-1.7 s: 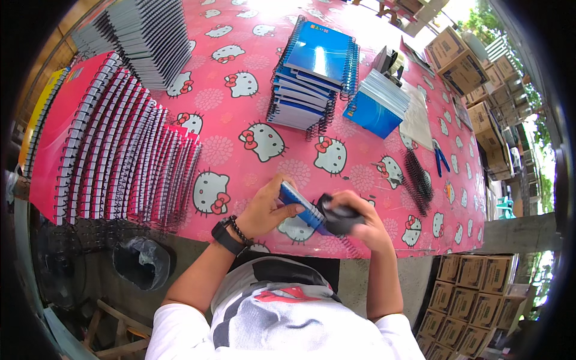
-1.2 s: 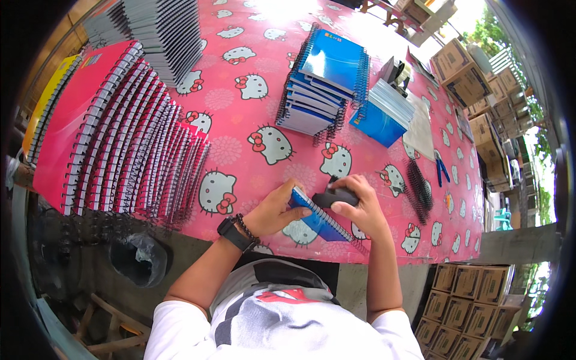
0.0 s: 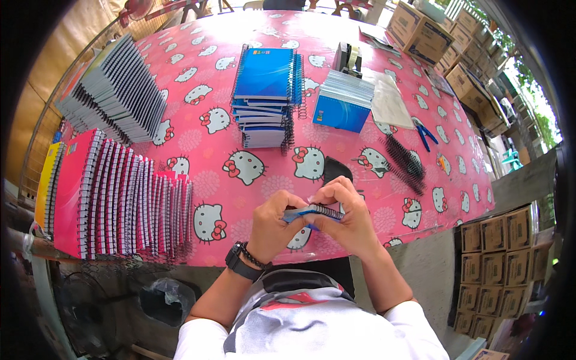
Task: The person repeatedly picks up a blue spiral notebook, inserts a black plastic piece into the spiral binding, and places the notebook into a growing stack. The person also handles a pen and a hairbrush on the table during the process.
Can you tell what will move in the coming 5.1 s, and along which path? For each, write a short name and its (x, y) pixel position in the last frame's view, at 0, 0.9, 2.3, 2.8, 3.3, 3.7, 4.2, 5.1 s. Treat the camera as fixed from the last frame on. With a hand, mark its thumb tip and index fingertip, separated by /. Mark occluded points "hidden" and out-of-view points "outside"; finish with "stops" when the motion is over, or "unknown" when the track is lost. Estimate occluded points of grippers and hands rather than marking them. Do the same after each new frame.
blue spiral notebook: (311, 216) (295, 170) (265, 73) stops
blue spiral notebook: (340, 114) (340, 114) (301, 206) (296, 210) (277, 206) (280, 205) (295, 210) (303, 211)
black spiral coil: (324, 211) (304, 149) (238, 71) stops
left hand: (311, 216)/(299, 206) (263, 161)/(241, 152) (284, 201)/(280, 182) (279, 203)/(290, 190) (253, 201)/(249, 190) (271, 209)/(264, 195) (289, 215)/(303, 203) (305, 215)/(309, 203)
right hand: (312, 214)/(313, 196) (371, 180)/(386, 146) (325, 219)/(322, 199) (331, 203)/(311, 189) (361, 118)/(366, 117) (325, 187)/(323, 174) (344, 183)/(345, 177) (348, 213)/(340, 196)

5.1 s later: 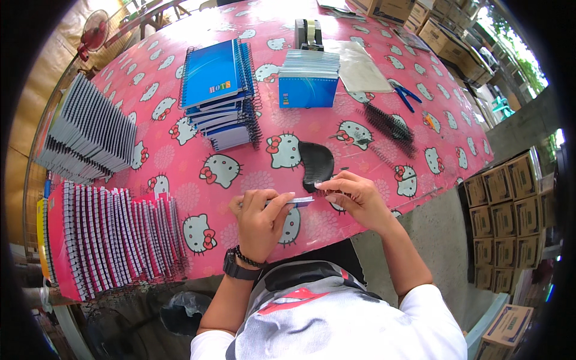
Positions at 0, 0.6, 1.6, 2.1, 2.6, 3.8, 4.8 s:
blue spiral notebook: (290, 202) (288, 201) (288, 211) (256, 209) (252, 204) (275, 209) (296, 210)
black curved plastic piece: (317, 164) (317, 164) (317, 164) (315, 163) (327, 173) (298, 213) (282, 189)
black spiral coil: (338, 194) (333, 194) (331, 201) (330, 221) (329, 219) (326, 221) (310, 202)
left hand: (289, 207)/(290, 195) (288, 206)/(290, 193) (294, 210)/(296, 197) (305, 223)/(305, 212) (305, 219)/(299, 210) (279, 219)/(261, 199) (284, 212)/(268, 197)
right hand: (334, 197)/(320, 180) (320, 196)/(313, 184) (321, 202)/(311, 181) (313, 186)/(306, 151) (323, 194)/(315, 169) (309, 215)/(301, 198) (299, 201)/(288, 183)

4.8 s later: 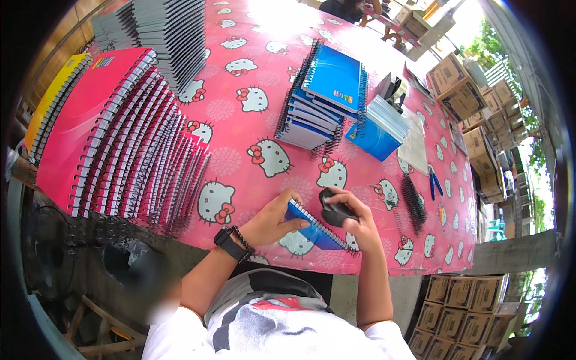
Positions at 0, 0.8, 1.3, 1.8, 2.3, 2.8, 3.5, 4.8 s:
blue spiral notebook: (314, 229) (327, 226) (324, 222) (337, 65) (312, 76) (333, 86) (335, 70) (341, 66)
black curved plastic piece: (336, 209) (350, 217) (360, 222) stops
stack of blue spiral notebooks: (321, 103) (321, 103) (321, 103) (321, 103) (321, 103) (322, 105) (325, 97) (331, 95)
black spiral coil: (325, 228) (333, 215) (321, 211) (347, 84) (329, 88) (352, 98) (347, 87) (348, 84)
left hand: (307, 226)/(297, 205) (331, 223)/(329, 208) (329, 216)/(323, 197) (333, 52)/(316, 40) (278, 40)/(291, 42) (295, 55)/(301, 53) (299, 58)/(301, 52) (275, 50)/(288, 46)
right hand: (339, 225)/(326, 203) (330, 221)/(341, 207) (333, 218)/(341, 209) (372, 52)/(373, 54) (367, 66)/(352, 62) (354, 57)/(343, 57) (360, 58)/(339, 58) (374, 76)/(362, 69)

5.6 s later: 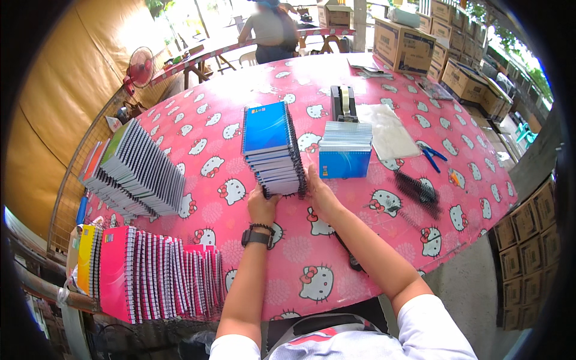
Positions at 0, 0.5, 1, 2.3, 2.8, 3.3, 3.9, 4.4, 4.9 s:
blue spiral notebook: (266, 127) (283, 107) stops
blue spiral notebook: (344, 165) (344, 165) (344, 165) (344, 165) (344, 165) (344, 165) (342, 158) (329, 251) (301, 274)
stack of blue spiral notebooks: (274, 155) (291, 135) (290, 140) stops
black spiral coil: (288, 124) (306, 104) (298, 97) hidden hidden hidden hidden hidden hidden
left hand: (277, 195)/(267, 186) (291, 174)/(278, 162) (286, 199)/(263, 176) (290, 211)/(288, 201) (334, 229)/(335, 222) (356, 240)/(358, 233) (298, 211)/(287, 199) (323, 254)/(308, 231) (292, 276)/(274, 261)
right hand: (311, 164)/(296, 169) (325, 174)/(320, 173) (377, 208)/(374, 205) (384, 210)/(381, 207) (299, 260)/(287, 240) (315, 297)/(284, 269) (350, 152)/(351, 139) (346, 245)/(349, 235) (316, 258)/(316, 251)

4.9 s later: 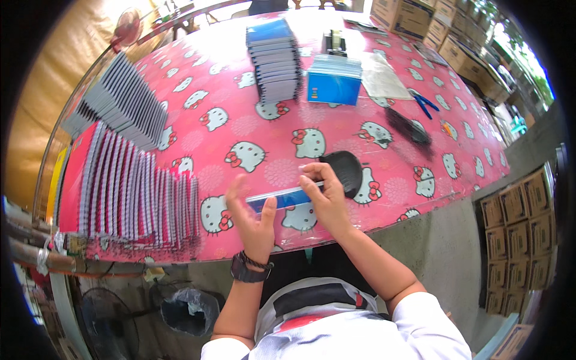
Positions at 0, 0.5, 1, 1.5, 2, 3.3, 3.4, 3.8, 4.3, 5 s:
blue spiral notebook: (284, 198) (309, 197) (307, 200) (284, 201) (279, 201) (304, 209) (302, 208) (305, 214) (311, 207) (309, 183)
black curved plastic piece: (345, 172) (345, 172) (345, 172) (345, 172) (340, 174) (331, 189) (327, 198) (317, 187) (322, 153) (336, 141)
black spiral coil: hidden (387, 146) (350, 194) (344, 210) (358, 212) (341, 214) (337, 214) (330, 215) (317, 205) (324, 175)
left hand: (273, 198)/(252, 179) (306, 202)/(312, 190) (312, 203)/(310, 193) (329, 212)/(326, 200) (326, 219)/(325, 207) (303, 213)/(280, 194) (303, 212)/(281, 194) (302, 214)/(280, 198) (304, 211)/(285, 193) (309, 179)/(294, 172)
right hand: (300, 179)/(299, 172) (387, 141)/(384, 132) (342, 199)/(335, 190) (339, 204)/(327, 180) (354, 200)/(332, 164) (329, 196)/(318, 187) (333, 196)/(318, 188) (313, 194)/(310, 182) (314, 164)/(325, 137) (307, 178)/(308, 157)

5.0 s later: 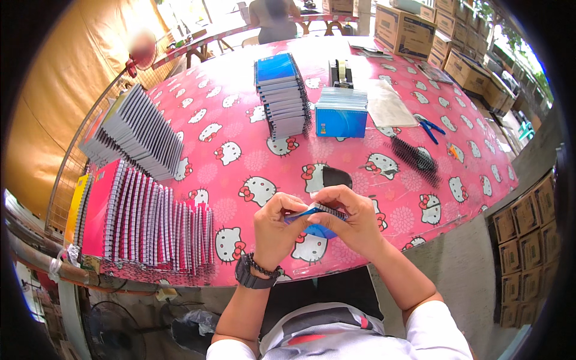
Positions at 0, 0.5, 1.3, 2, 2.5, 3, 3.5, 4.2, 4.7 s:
blue spiral notebook: (315, 220) (322, 217) (322, 207) (279, 66) stops
blue unbound notebook: (341, 123) (341, 123) (341, 123) (341, 123) (339, 126) (345, 128) (359, 129) (303, 223) (316, 222)
black spiral coil: (329, 211) (338, 210) (321, 200) (257, 70) stops
left hand: (316, 215)/(301, 209) (322, 218)/(309, 210) (324, 203)/(311, 196) (272, 72)/(253, 67) (271, 158)/(262, 151) (278, 166)/(268, 155) (278, 166)/(267, 153) (287, 227)/(273, 206) (315, 228)/(327, 216)
right hand: (313, 215)/(315, 196) (320, 216)/(327, 197) (327, 210)/(328, 187) (368, 153)/(368, 139) (347, 119)/(368, 97) (353, 121)/(361, 102) (370, 119)/(380, 116) (319, 212)/(323, 200) (402, 172)/(406, 162)

